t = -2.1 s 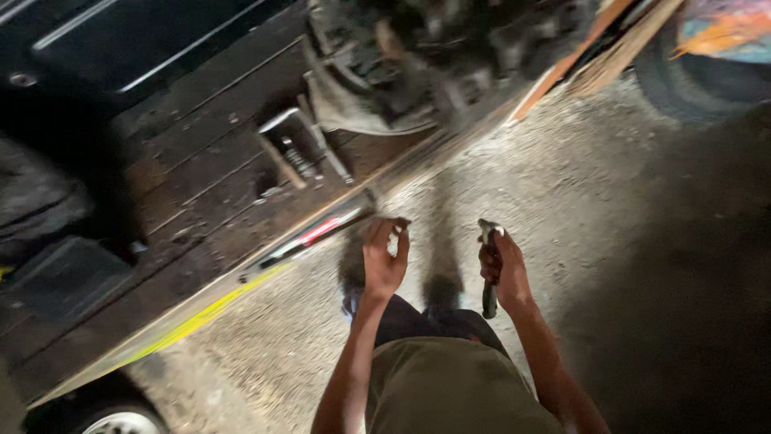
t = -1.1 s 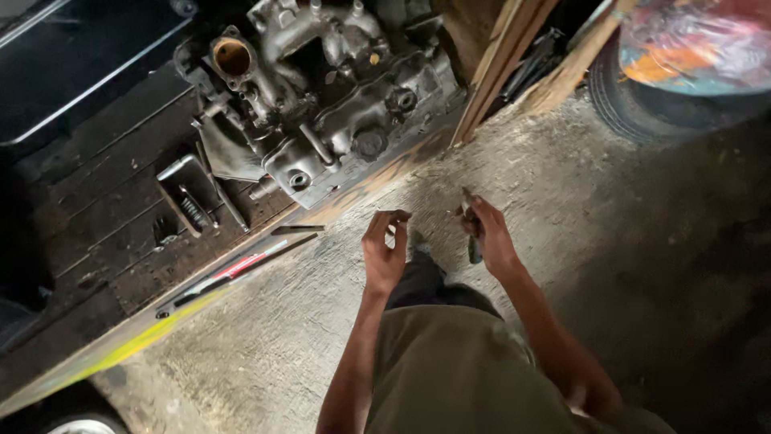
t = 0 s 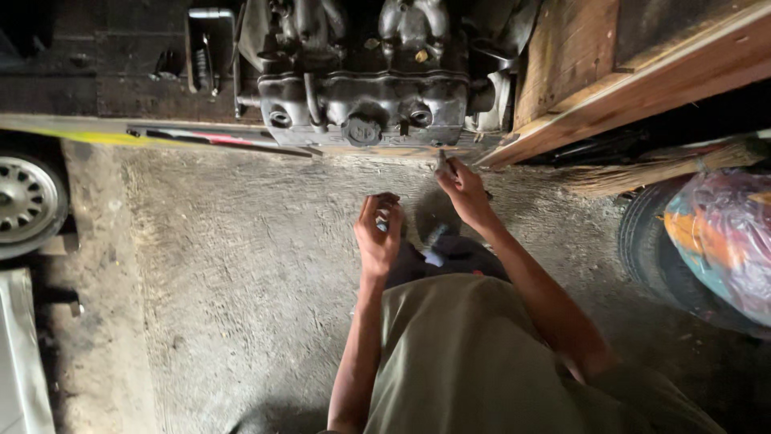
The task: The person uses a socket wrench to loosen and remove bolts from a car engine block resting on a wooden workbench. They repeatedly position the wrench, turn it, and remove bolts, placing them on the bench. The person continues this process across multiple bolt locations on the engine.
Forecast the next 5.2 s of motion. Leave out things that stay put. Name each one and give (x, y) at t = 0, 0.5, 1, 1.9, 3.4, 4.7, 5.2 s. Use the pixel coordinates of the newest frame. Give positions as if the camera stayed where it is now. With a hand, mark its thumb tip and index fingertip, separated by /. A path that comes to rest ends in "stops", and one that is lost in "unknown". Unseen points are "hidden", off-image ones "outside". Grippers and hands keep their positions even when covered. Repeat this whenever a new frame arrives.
ratchet socket wrench with black and green handle: (455, 178) (450, 175) (458, 175) (460, 172) (503, 167) (460, 184) (501, 164)
left hand: (393, 206)/(394, 199) (384, 194)/(387, 187) (385, 189)/(390, 183) (443, 173)/(437, 151) (448, 184)/(442, 170) (448, 177)/(448, 166) (446, 176)/(445, 166)
right hand: (438, 175)/(441, 174) (443, 173)/(443, 171) (446, 176)/(445, 171) (444, 183)/(446, 176) (478, 179)/(488, 170) (452, 186)/(453, 199) (487, 172)/(494, 172)

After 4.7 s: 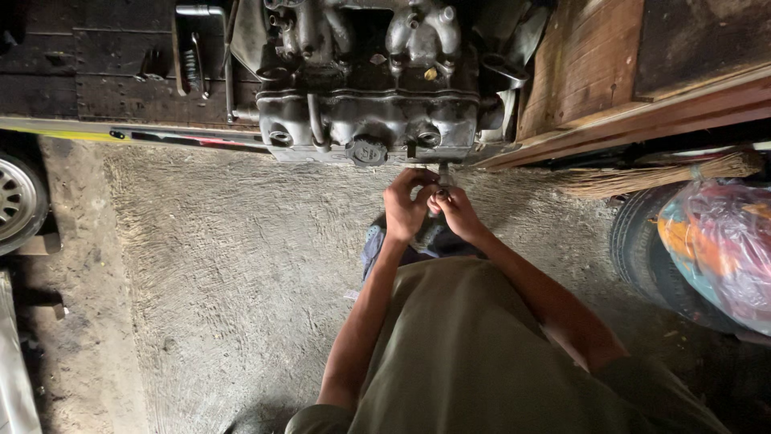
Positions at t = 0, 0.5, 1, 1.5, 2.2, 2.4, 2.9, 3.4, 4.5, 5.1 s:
ratchet socket wrench with black and green handle: (445, 193) (486, 174) (471, 190) (453, 188) (452, 187) (486, 183) (484, 179) (458, 187) (489, 171) (457, 184)
right hand: (437, 194)/(438, 206) (472, 180)/(479, 180) (459, 191)/(457, 186) (444, 189)/(443, 193) (444, 188)/(441, 191) (468, 183)/(470, 179) (461, 189)/(466, 179) (455, 188)/(455, 188) (462, 170)/(462, 164) (458, 182)/(457, 184)

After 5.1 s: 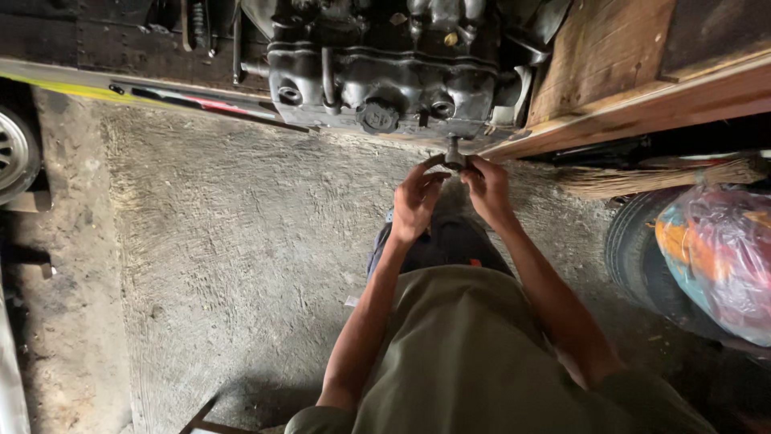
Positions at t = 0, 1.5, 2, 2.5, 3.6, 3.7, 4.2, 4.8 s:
ratchet socket wrench with black and green handle: (465, 170) (506, 148) (484, 158) (474, 157) (466, 163) (471, 161) (472, 162) (483, 161)
left hand: (435, 184)/(437, 155) (434, 174)/(439, 156) (441, 167)/(444, 148) (444, 168)/(449, 148) (449, 160)/(449, 142) (455, 160)/(457, 142) (455, 163)/(454, 145) (464, 154)/(460, 156)
right hand: (464, 169)/(464, 171) (482, 156)/(487, 155) (473, 163)/(470, 156) (465, 163)/(465, 166) (458, 169)/(459, 176) (462, 166)/(463, 172) (471, 170)/(467, 166) (476, 160)/(476, 161)

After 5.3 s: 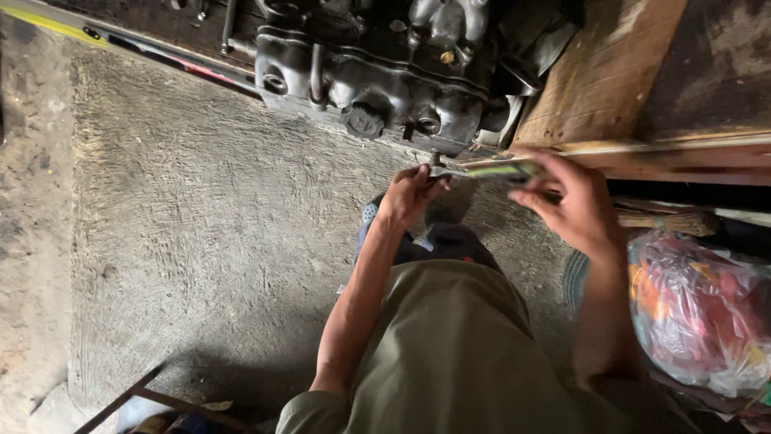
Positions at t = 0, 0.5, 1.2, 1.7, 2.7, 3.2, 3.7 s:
ratchet socket wrench with black and green handle: (484, 172) (448, 152) (397, 136) (377, 164) (440, 184) (477, 189) (490, 168)
left hand: (421, 165)/(437, 169) (418, 166)/(418, 153) (396, 143)/(391, 126) (350, 163)/(335, 159) (436, 182)/(425, 171) (424, 170)/(439, 170) (416, 166)/(451, 177)
right hand: (511, 194)/(513, 155) (438, 165)/(434, 162) (446, 168)/(427, 183) (420, 167)/(422, 175) (463, 183)/(452, 176) (530, 180)/(520, 175) (473, 178)/(470, 165)

